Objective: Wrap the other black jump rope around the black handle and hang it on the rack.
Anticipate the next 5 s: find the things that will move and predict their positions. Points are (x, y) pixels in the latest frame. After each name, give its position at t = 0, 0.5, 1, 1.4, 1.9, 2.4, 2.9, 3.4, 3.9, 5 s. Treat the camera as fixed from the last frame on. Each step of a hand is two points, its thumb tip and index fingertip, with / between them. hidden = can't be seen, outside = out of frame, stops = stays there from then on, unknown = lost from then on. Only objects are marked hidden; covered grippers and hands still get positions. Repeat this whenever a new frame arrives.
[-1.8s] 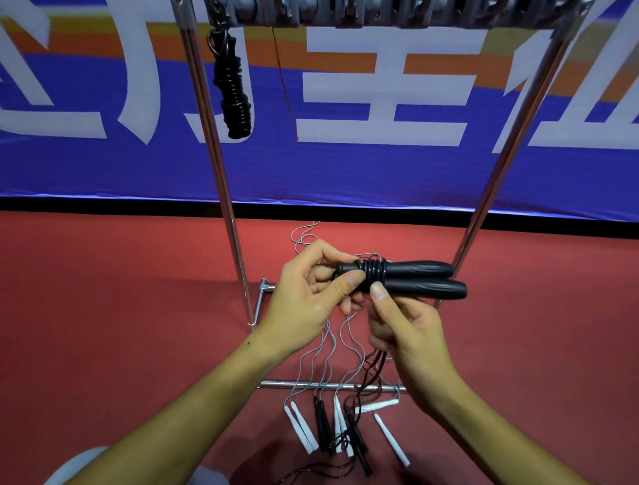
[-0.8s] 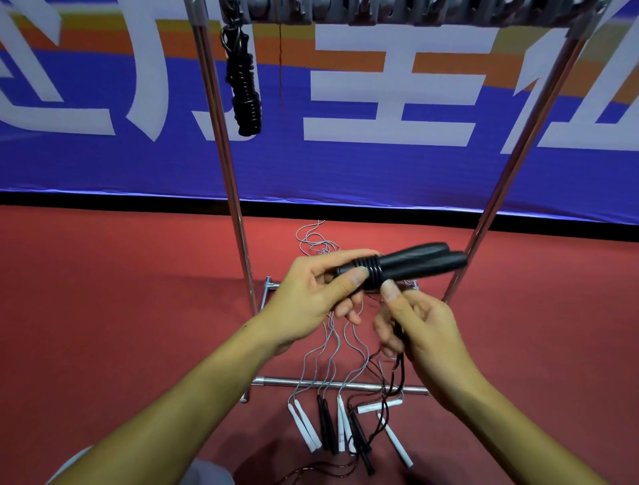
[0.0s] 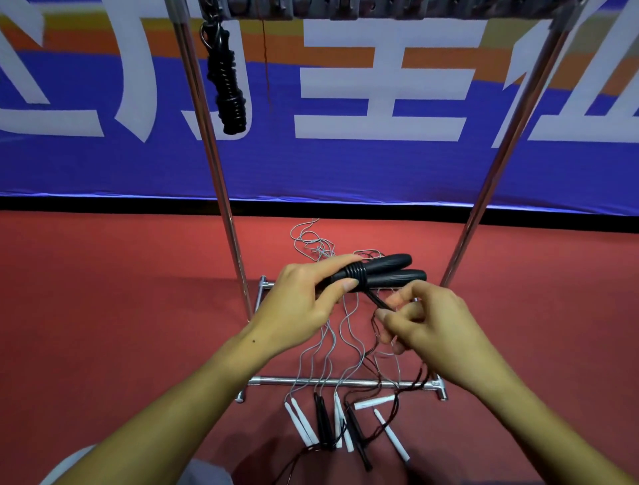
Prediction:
black jump rope with thick handles: (373, 274) (363, 275) (356, 274) (371, 308) (376, 328) (388, 347) (409, 319) (389, 267) (389, 269) (367, 258)
left hand: (348, 279)/(359, 257) (342, 277)/(351, 254) (335, 275)/(344, 259) (347, 302)/(363, 293) (352, 320)/(373, 309) (355, 331)/(380, 316) (359, 313)/(385, 282) (350, 277)/(361, 249) (354, 282)/(368, 250) (340, 266)/(347, 240)
right hand: (382, 311)/(392, 308) (376, 309)/(376, 306) (375, 307)/(379, 308) (382, 306)/(380, 301) (388, 313)/(388, 298) (396, 324)/(397, 313) (394, 298)/(396, 300) (384, 272)/(375, 302) (379, 274)/(367, 282) (397, 291)/(377, 304)

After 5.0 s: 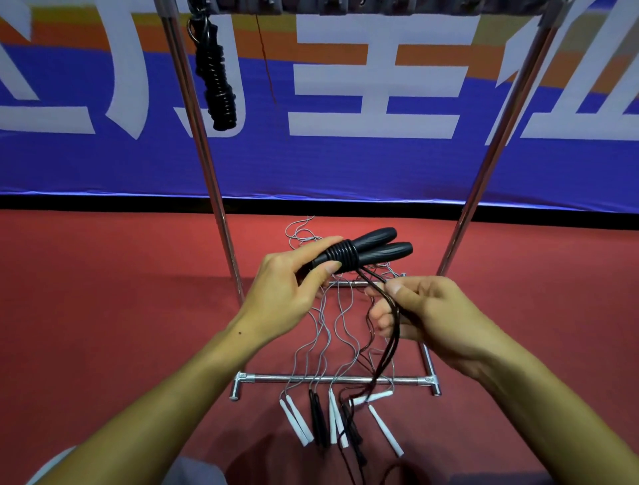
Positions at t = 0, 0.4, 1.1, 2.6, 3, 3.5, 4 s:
black jump rope with thick handles: (357, 254) (361, 260) (366, 304) (374, 265) (374, 269) (363, 255) (366, 260)
left hand: (331, 262)/(338, 236) (336, 269)/(344, 243) (343, 301)/(363, 284) (335, 271)/(350, 247) (340, 277)/(354, 252) (331, 265)/(342, 241) (336, 267)/(344, 244)
right hand: (387, 287)/(368, 300) (377, 300)/(385, 299) (385, 311)/(398, 301) (379, 265)/(376, 299) (374, 272)/(387, 302) (377, 287)/(377, 287) (383, 285)/(368, 299)

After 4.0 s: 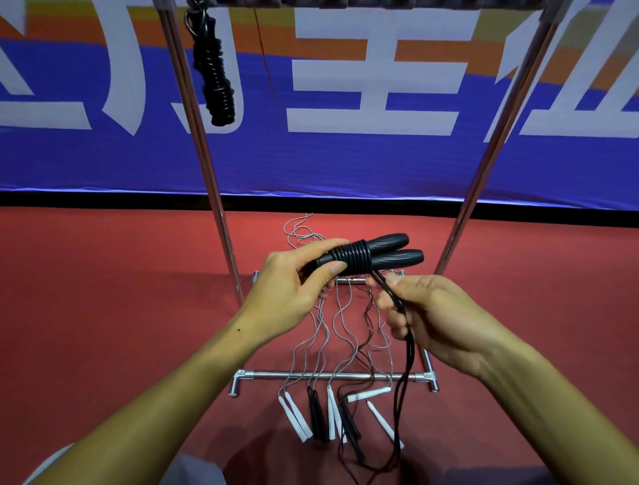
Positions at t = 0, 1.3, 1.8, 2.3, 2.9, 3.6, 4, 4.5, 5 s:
black jump rope with thick handles: (365, 256) (364, 303) (374, 333) (391, 332) (382, 265) (372, 262) (366, 253) (359, 258) (354, 277)
left hand: (336, 263)/(344, 240) (340, 298)/(358, 282) (342, 317)/(363, 306) (347, 311)/(371, 300) (337, 269)/(355, 251) (336, 268)/(349, 248) (329, 259)/(342, 241) (336, 263)/(342, 244) (336, 276)/(345, 264)
right hand: (383, 281)/(368, 295) (382, 303)/(388, 291) (386, 324)/(392, 315) (394, 297)/(399, 299) (383, 269)/(385, 274) (378, 261)/(374, 275) (383, 281)/(386, 282) (392, 282)/(378, 299) (384, 296)/(393, 287)

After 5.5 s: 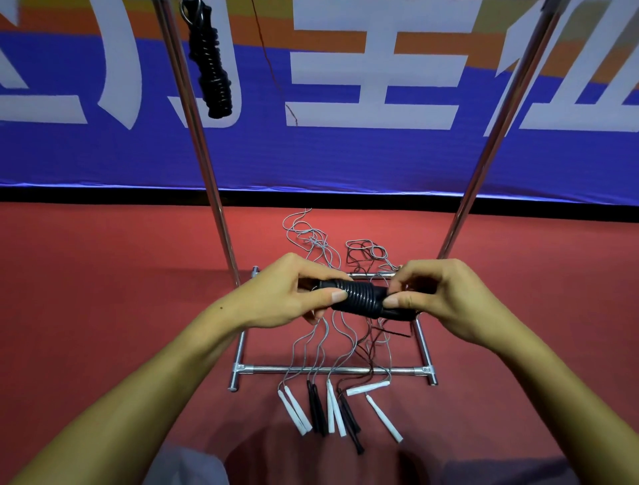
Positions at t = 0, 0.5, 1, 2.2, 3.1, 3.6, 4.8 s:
black jump rope with thick handles: (363, 299) (369, 325) (389, 349) (372, 255) (357, 246) (351, 253) (348, 301)
left hand: (337, 291)/(352, 282) (339, 312)/(357, 302) (342, 326)/(368, 317) (330, 260)/(343, 243) (324, 253)/(332, 236) (328, 255)/(336, 244) (325, 292)/(342, 290)
right hand: (386, 305)/(394, 297) (390, 328)/(396, 315) (402, 338)/(407, 329) (381, 257)/(379, 266) (387, 269)/(381, 278) (388, 285)/(396, 288) (378, 312)/(384, 306)

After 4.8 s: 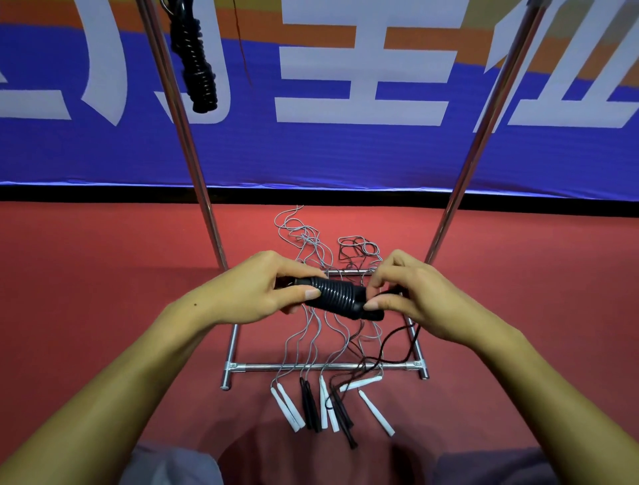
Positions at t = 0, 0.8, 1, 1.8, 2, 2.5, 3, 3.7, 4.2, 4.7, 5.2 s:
black jump rope with thick handles: (337, 297) (353, 314) (359, 314) (361, 250) (361, 251) (346, 238) (345, 248) (336, 269) (335, 293) (344, 319) (362, 315)
left hand: (314, 289)/(331, 286) (310, 299)/(337, 292) (311, 298)/(340, 290) (322, 254)/(336, 242) (321, 258)/(334, 241) (309, 245)/(319, 231) (317, 251)/(325, 236) (318, 266)/(324, 265) (309, 286)/(326, 280) (312, 303)/(333, 297) (315, 297)/(341, 295)
right hand: (367, 307)/(373, 302) (369, 295)/(378, 287) (376, 283)/(380, 283) (379, 240)/(370, 250) (379, 243)/(366, 247) (370, 263)/(369, 258) (377, 267)/(379, 285) (377, 283)/(393, 277) (368, 302)/(377, 298) (363, 307)/(381, 312) (374, 277)/(389, 294)

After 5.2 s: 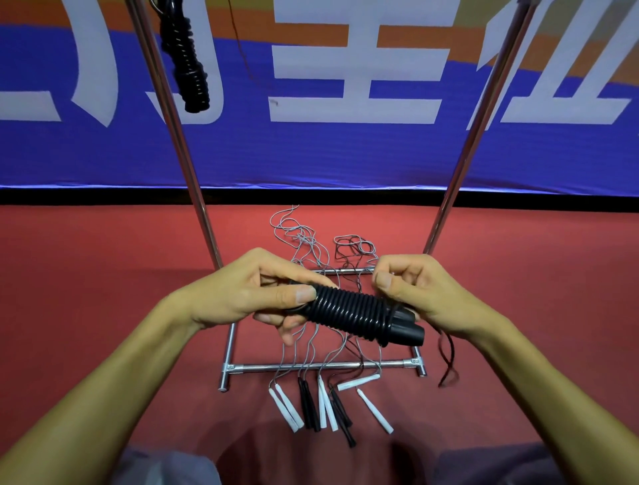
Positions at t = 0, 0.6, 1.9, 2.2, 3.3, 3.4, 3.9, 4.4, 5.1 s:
black jump rope with thick handles: (358, 314) (366, 267) (348, 248) (341, 245) (332, 271) (331, 276) (326, 291) (334, 312) (354, 294)
left hand: (311, 297)/(338, 294) (318, 260)/(342, 264) (317, 253)/(326, 239) (309, 250)/(317, 236) (312, 268)/(320, 263) (309, 273)/(318, 273) (301, 286)/(318, 281) (308, 298)/(327, 294) (307, 278)/(336, 273)
right hand: (370, 276)/(386, 293) (404, 226)/(400, 250) (381, 242)/(371, 272) (378, 275)/(378, 280) (375, 283)/(380, 277) (373, 287)/(378, 281) (366, 303)/(368, 292) (374, 306)/(378, 301) (388, 263)/(385, 272)

